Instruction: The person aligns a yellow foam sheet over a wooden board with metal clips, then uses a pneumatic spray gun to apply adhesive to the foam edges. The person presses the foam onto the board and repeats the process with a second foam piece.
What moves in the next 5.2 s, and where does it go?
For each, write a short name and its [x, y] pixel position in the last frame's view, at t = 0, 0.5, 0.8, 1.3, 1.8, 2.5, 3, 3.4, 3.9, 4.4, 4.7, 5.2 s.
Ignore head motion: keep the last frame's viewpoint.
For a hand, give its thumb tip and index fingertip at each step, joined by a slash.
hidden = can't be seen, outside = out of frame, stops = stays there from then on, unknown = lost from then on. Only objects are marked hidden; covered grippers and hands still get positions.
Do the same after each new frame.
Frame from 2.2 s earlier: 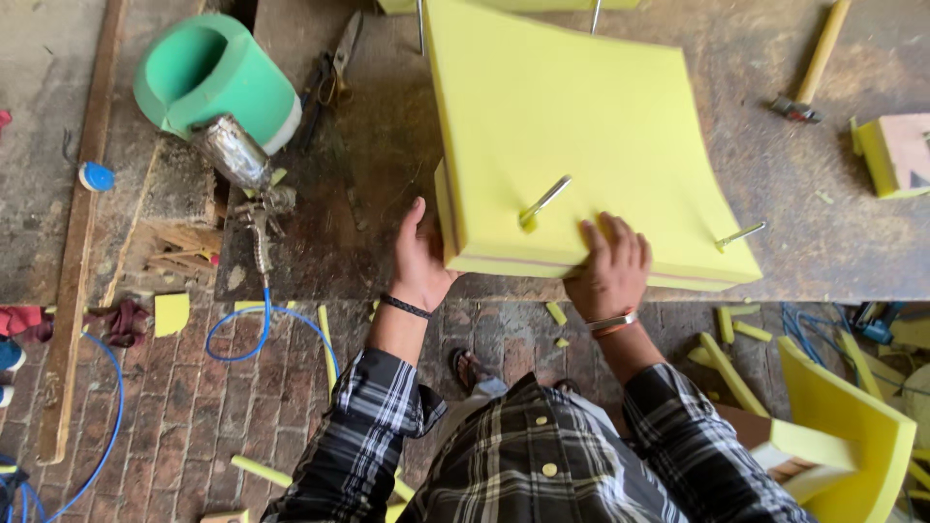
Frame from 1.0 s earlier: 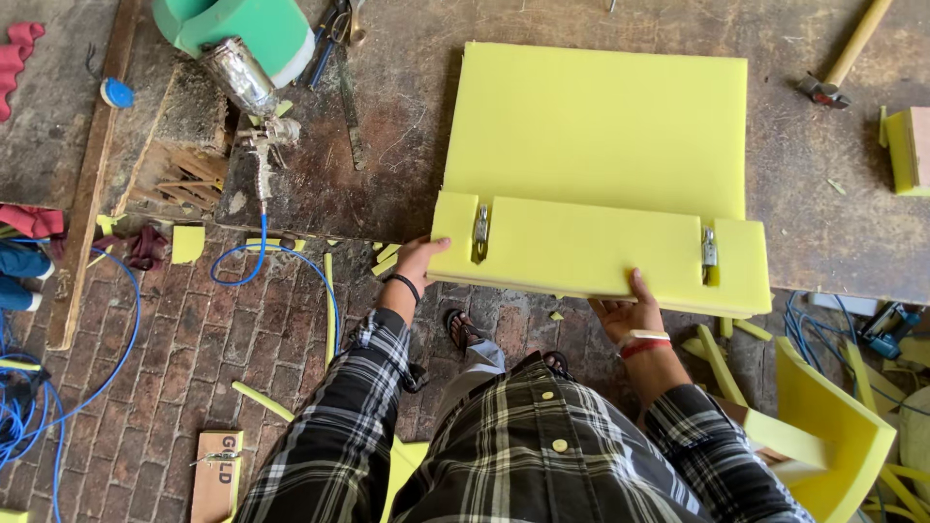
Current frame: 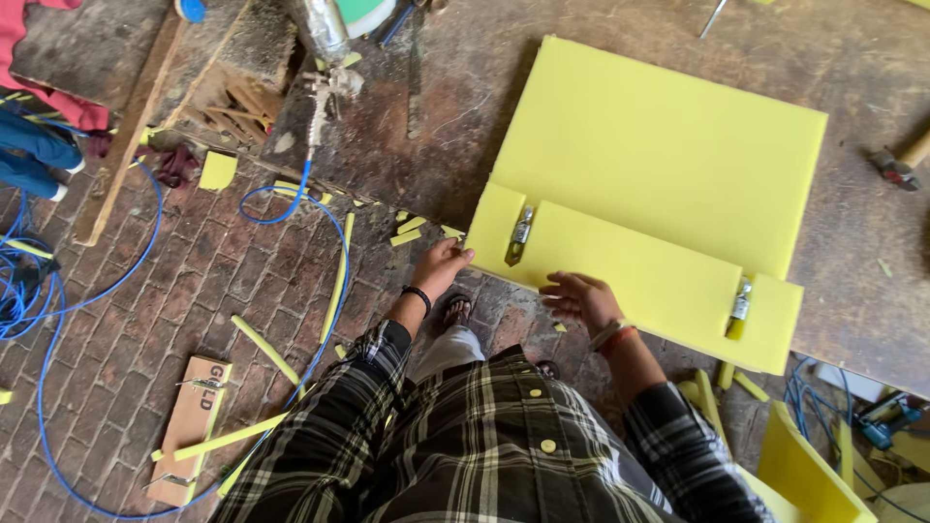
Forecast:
metal pneumatic spray gun: [325, 61] [325, 61] [325, 61] [325, 61] [325, 61] [333, 59] [448, 84] [598, 196] [743, 309] [660, 273] [687, 278] [817, 365]
blue air hose: [273, 219] [273, 219] [273, 219] [273, 219] [273, 219] [273, 219] [273, 219] [273, 219] [457, 374] [455, 380] [463, 371] [503, 382]
left hand: [474, 247]/[463, 240] [455, 217]/[466, 216] [481, 207]/[482, 198] [503, 232]/[477, 182] [506, 216]/[479, 171] [353, 108]/[340, 109] [421, 167]/[416, 148] [500, 257]/[514, 214] [426, 354]/[423, 355] [431, 370]/[429, 360] [438, 366]/[436, 350] [493, 385]/[491, 368]
right hand: [561, 275]/[548, 275] [522, 247]/[522, 252] [502, 264]/[528, 257] [498, 264]/[528, 256] [510, 265]/[522, 258] [454, 220]/[458, 221] [421, 190]/[458, 170] [523, 211]/[574, 203] [652, 325]/[692, 309] [594, 308]/[619, 289] [617, 309]/[646, 291] [722, 366]/[737, 360]

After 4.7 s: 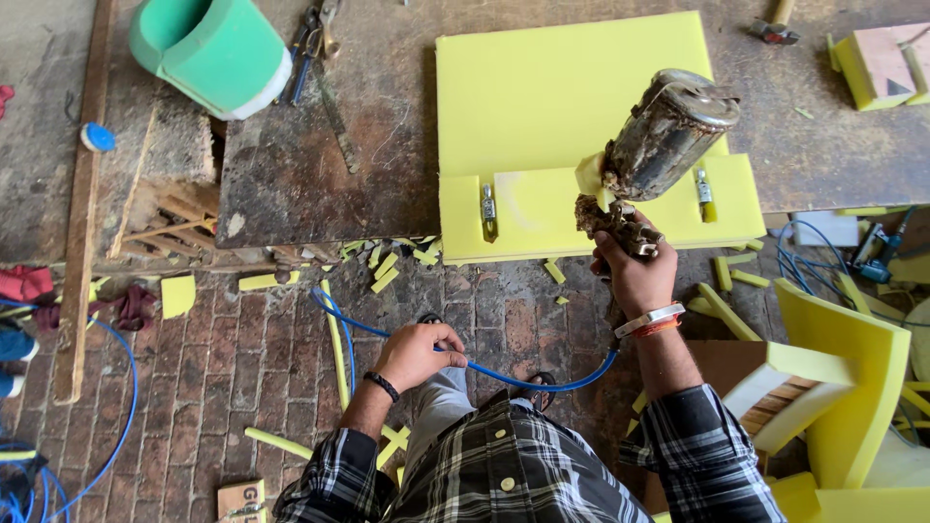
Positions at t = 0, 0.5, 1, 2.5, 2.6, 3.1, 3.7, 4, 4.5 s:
metal pneumatic spray gun: [650, 177] [793, 198] [843, 252] [799, 273] [798, 277] [846, 290] [700, 257] [764, 255] [871, 298]
blue air hose: [491, 373] [535, 366] [552, 379] [543, 399] [544, 403] [551, 397] [512, 402] [509, 401] [523, 381]
left hand: [467, 364]/[458, 351] [525, 358]/[516, 344] [551, 370]/[545, 353] [536, 397]/[530, 372] [540, 399]/[533, 374] [548, 396]/[542, 373] [507, 407]/[499, 381] [493, 398]/[486, 377] [515, 376]/[508, 366]
right hand: [604, 234]/[621, 209] [716, 241]/[725, 231] [758, 283]/[771, 268] [715, 314]/[736, 292] [720, 317]/[743, 293] [745, 322]/[761, 304] [641, 313]/[656, 284] [689, 296]/[707, 273] [777, 330]/[801, 301]

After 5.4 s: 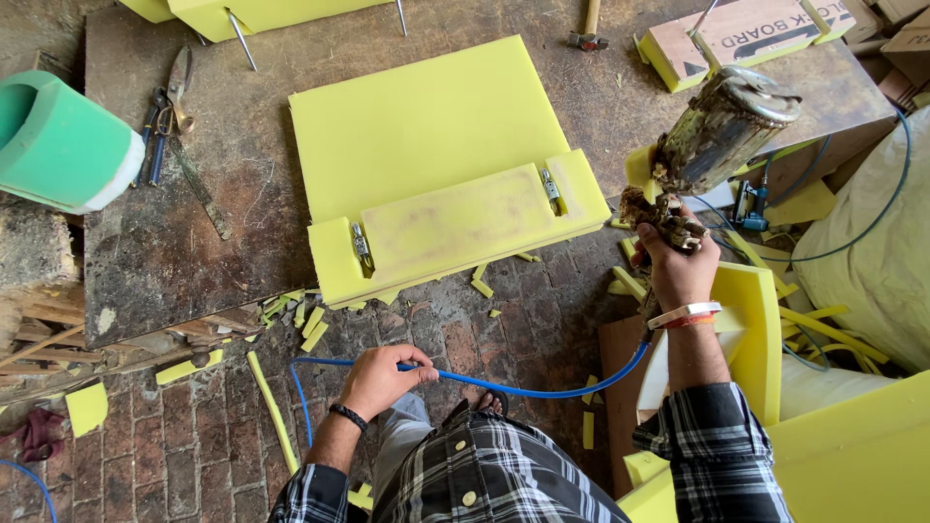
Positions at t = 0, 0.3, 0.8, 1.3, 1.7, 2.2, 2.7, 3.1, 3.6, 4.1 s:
metal pneumatic spray gun: [697, 177] [717, 180] [732, 209] [701, 237] [650, 253] [481, 272] [414, 285] [404, 251] [387, 224] [407, 264]
blue air hose: [465, 379] [470, 373] [472, 383] [464, 401] [442, 425] [346, 443] [272, 442] [276, 419] [280, 414] [290, 420]
left hand: [437, 376]/[428, 370] [446, 371]/[437, 364] [450, 377]/[441, 365] [443, 396]/[434, 377] [418, 412]/[408, 392] [323, 431]/[318, 407] [248, 430]/[248, 406] [247, 408]/[245, 389] [248, 402]/[243, 385] [268, 407]/[266, 385]
right hand: [645, 225]/[656, 201] [658, 227]/[670, 208] [665, 260]/[681, 233] [651, 290]/[666, 266] [600, 312]/[615, 281] [452, 343]/[465, 302] [382, 348]/[400, 314] [372, 312]/[391, 277] [361, 291]/[378, 254] [371, 325]/[385, 293]

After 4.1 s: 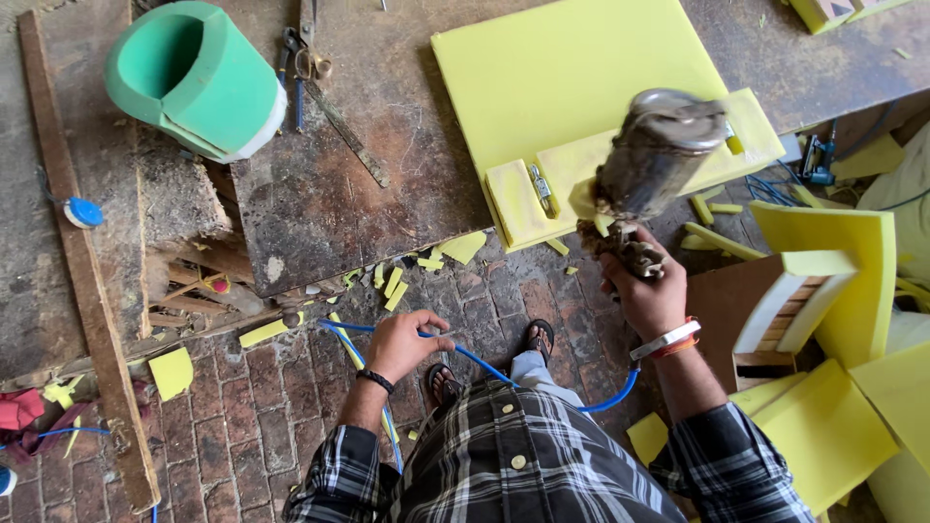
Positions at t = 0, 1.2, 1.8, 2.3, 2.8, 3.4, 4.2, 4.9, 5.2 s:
metal pneumatic spray gun: [647, 196] [711, 203] [805, 204] [871, 175] [910, 173] [621, 114] [263, 159] [265, 154] [258, 163]
blue air hose: [477, 360] [502, 351] [514, 350] [525, 342] [538, 342] [458, 343] [384, 365] [402, 341] [397, 324]
left hand: [456, 348]/[444, 329] [493, 336]/[484, 315] [521, 325]/[512, 306] [548, 304]/[537, 288] [573, 308]/[558, 292] [442, 326]/[424, 310] [299, 338]/[299, 333] [306, 311]/[310, 306] [315, 311]/[318, 307]
right hand: [603, 258]/[610, 228] [660, 264]/[675, 231] [718, 267]/[730, 240] [763, 240]/[778, 216] [801, 236]/[820, 211] [582, 189]/[582, 158] [306, 212]/[320, 182] [302, 204]/[322, 173] [286, 222]/[321, 178]

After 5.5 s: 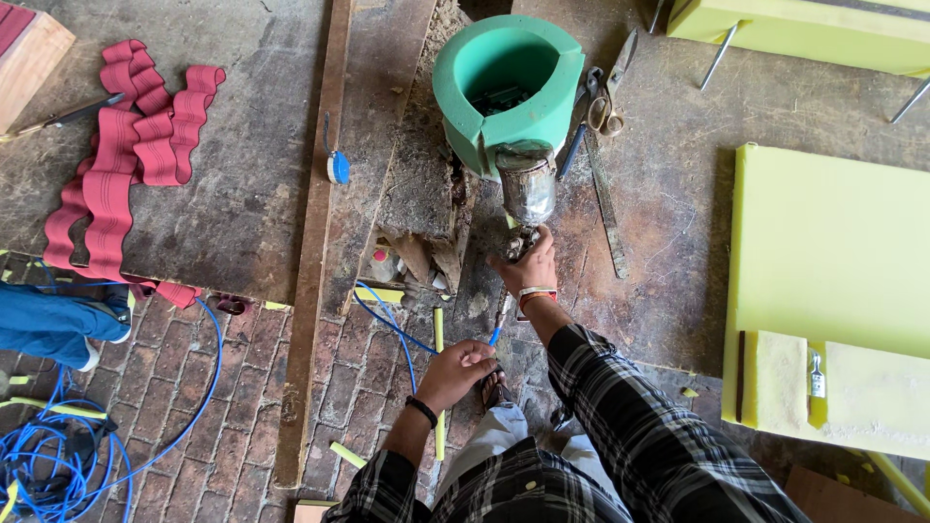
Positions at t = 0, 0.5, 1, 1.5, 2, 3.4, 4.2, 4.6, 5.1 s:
metal pneumatic spray gun: [526, 211] [526, 217] [526, 217] [526, 217] [520, 212] outside outside outside outside
blue air hose: [491, 343] [412, 347] [380, 318] [380, 318] [380, 318] [634, 452] [606, 420] [630, 410] [653, 413]
left hand: [492, 364]/[490, 354] [516, 355]/[514, 343] [644, 396]/[644, 380] [574, 324]/[548, 294] [522, 272]/[503, 263] [731, 500]/[717, 478] [687, 457]/[668, 438] [725, 450]/[708, 439] [792, 466]/[775, 443]
right hand: [488, 258]/[547, 225] [566, 301]/[595, 284] [715, 406]/[714, 393] [697, 386]/[694, 369] [568, 315]/[570, 298] [923, 382]/[918, 366] outside outside outside

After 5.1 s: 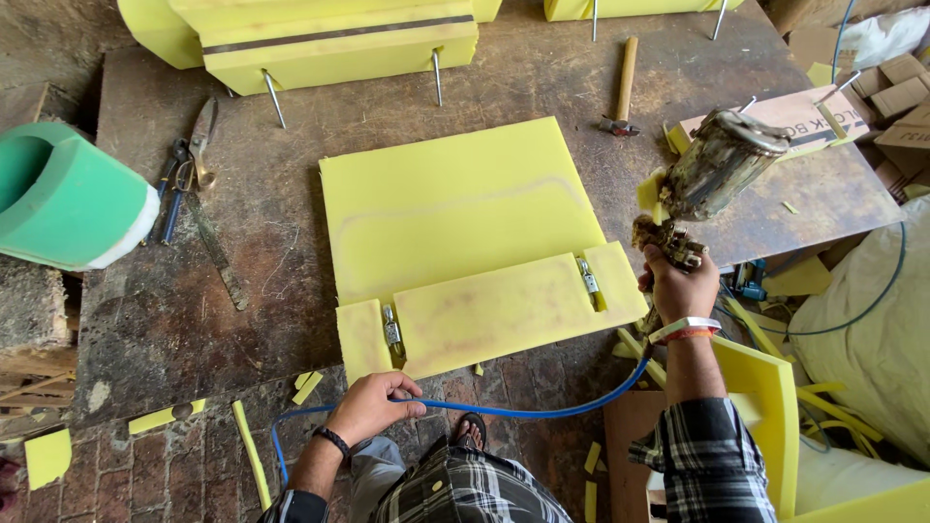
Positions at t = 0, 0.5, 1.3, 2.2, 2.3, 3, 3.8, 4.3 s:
metal pneumatic spray gun: [702, 203] [717, 212] [558, 254] [614, 244] [621, 245] [679, 236] [683, 224] [599, 213]
blue air hose: [458, 407] [458, 407] [439, 430] [456, 416] [458, 418] [465, 404] [466, 398] [451, 409]
left hand: [423, 411]/[416, 397] [426, 413]/[419, 394] [386, 434]/[381, 408] [408, 429]/[403, 404] [410, 429]/[404, 404] [426, 422]/[420, 398] [428, 418]/[421, 395] [401, 430]/[392, 403]
right hand: [650, 246]/[654, 249] [653, 260]/[658, 255] [542, 316]/[545, 303] [577, 304]/[586, 281] [583, 304]/[591, 287] [633, 293]/[641, 281] [635, 281]/[644, 270] [566, 284]/[570, 269]

